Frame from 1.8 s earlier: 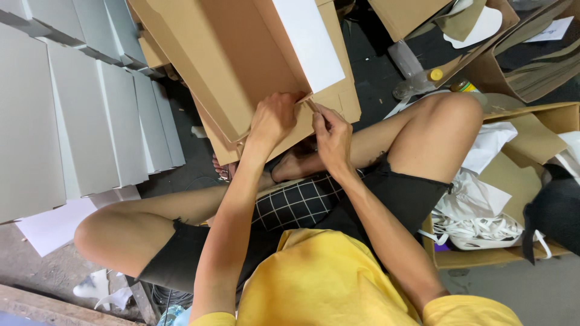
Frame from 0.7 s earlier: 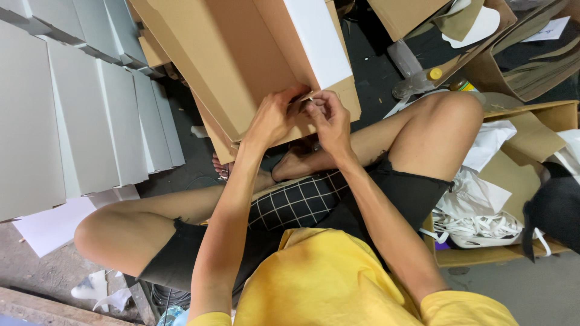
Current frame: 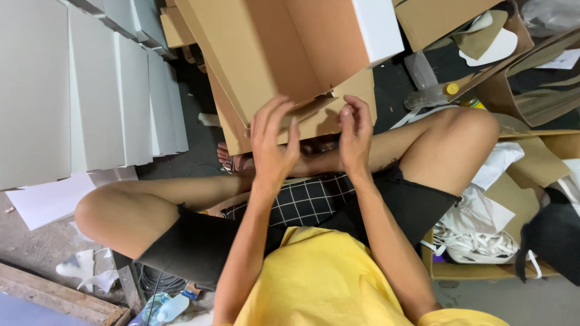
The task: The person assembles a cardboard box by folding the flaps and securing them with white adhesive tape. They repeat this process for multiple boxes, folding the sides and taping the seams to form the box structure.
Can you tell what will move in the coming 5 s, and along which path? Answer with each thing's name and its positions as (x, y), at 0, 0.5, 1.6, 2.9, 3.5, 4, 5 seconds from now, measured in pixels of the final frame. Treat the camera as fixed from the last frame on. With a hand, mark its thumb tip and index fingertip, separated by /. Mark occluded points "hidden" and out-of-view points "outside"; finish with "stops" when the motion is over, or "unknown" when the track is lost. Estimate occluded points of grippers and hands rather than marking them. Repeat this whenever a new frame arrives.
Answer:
white and brown cardboard shoebox: (295, 43) (292, 50) (300, 50) (298, 53) (297, 53) (305, 52) (295, 47)
left hand: (294, 124)/(295, 107) (256, 145)/(242, 135) (246, 141)/(243, 136) (243, 139)/(241, 129) (240, 130)/(232, 121) (265, 125)/(268, 116) (330, 122)/(344, 77)
right hand: (348, 114)/(346, 104) (251, 134)/(253, 131) (244, 127)/(250, 130) (250, 125)/(247, 129) (246, 126)/(242, 126) (343, 119)/(348, 108) (352, 87)/(351, 79)

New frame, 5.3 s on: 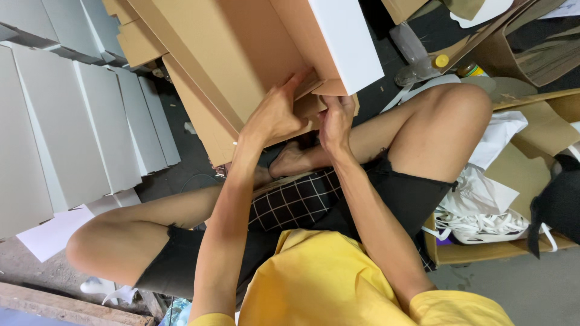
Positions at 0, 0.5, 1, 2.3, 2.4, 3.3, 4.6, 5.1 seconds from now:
white and brown cardboard shoebox: (263, 50) (272, 56) (280, 59) (276, 56) (275, 55) (261, 55) (231, 44) (209, 53)
left hand: (310, 128)/(314, 72) (311, 131)/(312, 75) (295, 124)/(312, 72) (316, 96)/(319, 90) (312, 95)/(320, 84) (307, 92)/(318, 76) (298, 75)/(322, 63) (294, 48)/(296, 46)
right hand: (323, 95)/(326, 84) (327, 106)/(332, 100) (329, 104)/(328, 99) (338, 103)/(333, 93) (339, 100)/(334, 88) (329, 93)/(324, 84) (311, 77)/(316, 68) (310, 66)/(304, 64)

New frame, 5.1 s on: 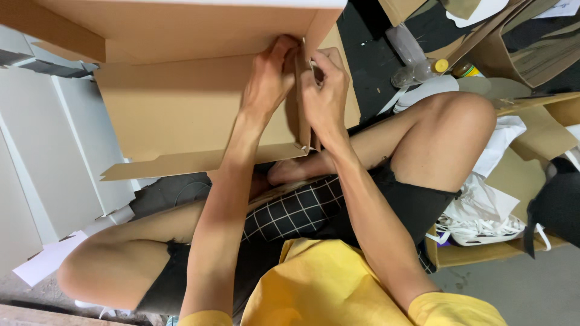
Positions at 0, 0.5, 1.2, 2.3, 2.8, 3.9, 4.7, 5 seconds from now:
white and brown cardboard shoebox: (204, 68) (199, 68) (190, 63) (182, 73) (182, 75) (207, 106) (230, 88) (258, 85)
left hand: (294, 59)/(296, 56) (289, 72)/(296, 50) (282, 31)/(270, 35) (284, 150)/(296, 139) (283, 140)/(293, 138) (259, 184)/(261, 167) (187, 151)/(189, 153) (223, 168)/(219, 152)
right hand: (313, 79)/(306, 78) (312, 77)/(318, 88) (301, 78)/(289, 60) (290, 142)/(292, 122) (301, 134)/(293, 124) (347, 87)/(340, 74) (272, 205)/(251, 203) (277, 192)/(281, 191)

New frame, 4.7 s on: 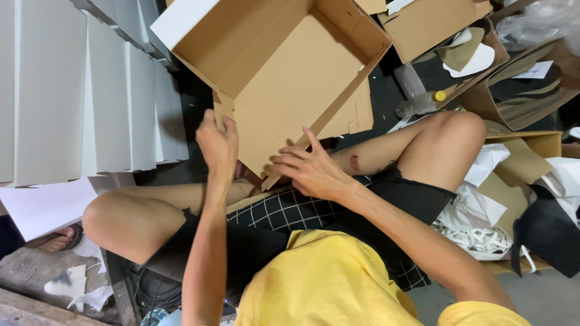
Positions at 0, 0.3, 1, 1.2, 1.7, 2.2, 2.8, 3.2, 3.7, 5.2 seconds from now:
white and brown cardboard shoebox: (276, 72) (302, 70) (321, 51) (314, 50) (310, 50) (308, 51) (297, 49) (302, 49) (299, 53) (280, 57)
left hand: (224, 123)/(225, 125) (259, 134)/(256, 123) (279, 113)/(280, 110) (285, 116)/(285, 113) (280, 118)/(282, 115) (274, 122)/(280, 118) (275, 115)/(281, 112) (282, 116)/(289, 114) (275, 121)/(290, 121) (336, 116)/(338, 121)
right hand: (292, 180)/(275, 172) (298, 168)/(302, 168) (341, 128)/(343, 128) (335, 122)/(341, 123) (325, 118)/(328, 120) (321, 123)/(320, 122) (319, 119)/(318, 119) (318, 119)/(318, 120) (320, 121)/(321, 123) (340, 141)/(344, 130)

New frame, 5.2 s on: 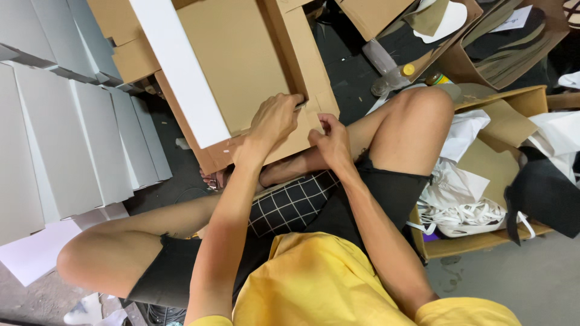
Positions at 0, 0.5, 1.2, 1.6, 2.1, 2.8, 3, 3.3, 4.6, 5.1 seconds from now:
white and brown cardboard shoebox: (227, 63) (230, 69) (229, 75) (233, 80) (231, 82) (241, 76) (245, 68) (234, 80) (243, 91) (249, 104)
left hand: (296, 115)/(299, 120) (295, 116)/(302, 118) (295, 118)/(306, 103) (296, 114)/(306, 96) (295, 116)/(311, 96) (307, 120)/(314, 98) (302, 122)/(308, 99) (237, 160)/(219, 160) (237, 160)/(229, 148) (240, 161)/(231, 149)
right hand: (309, 137)/(313, 124) (309, 123)/(307, 114) (310, 118)/(307, 110) (305, 125)/(306, 110) (305, 115)/(305, 108) (312, 115)/(314, 102) (322, 113)/(322, 99) (243, 145)/(242, 131) (220, 139)/(234, 126) (218, 140)/(233, 127)

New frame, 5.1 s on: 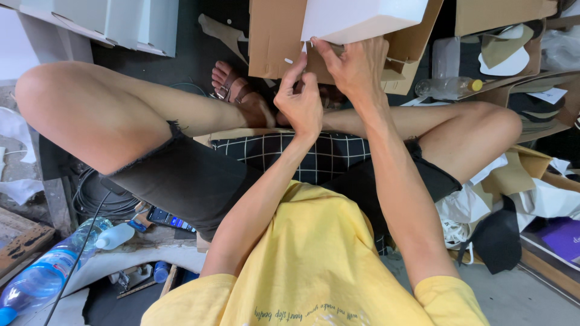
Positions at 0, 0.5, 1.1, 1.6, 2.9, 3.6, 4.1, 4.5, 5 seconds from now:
white and brown cardboard shoebox: (370, 20) (374, 18) (374, 18) (382, 8) outside outside (416, 3) (422, 5) (423, 4)
left hand: (306, 80)/(305, 61) (315, 68)/(304, 50) (303, 58)/(310, 42) (307, 42)/(311, 39) (383, 57)/(380, 58) (336, 38)/(340, 33) (329, 43)/(324, 36) (329, 34)/(331, 41) (326, 38)/(329, 45)
right hand: (315, 41)/(330, 37) (316, 40)/(326, 36) (330, 43)/(334, 46) (334, 43)/(337, 50) (397, 63)/(406, 63) (354, 55)/(350, 66) (332, 46)/(334, 55) (339, 43)/(339, 46) (359, 52)/(331, 56)

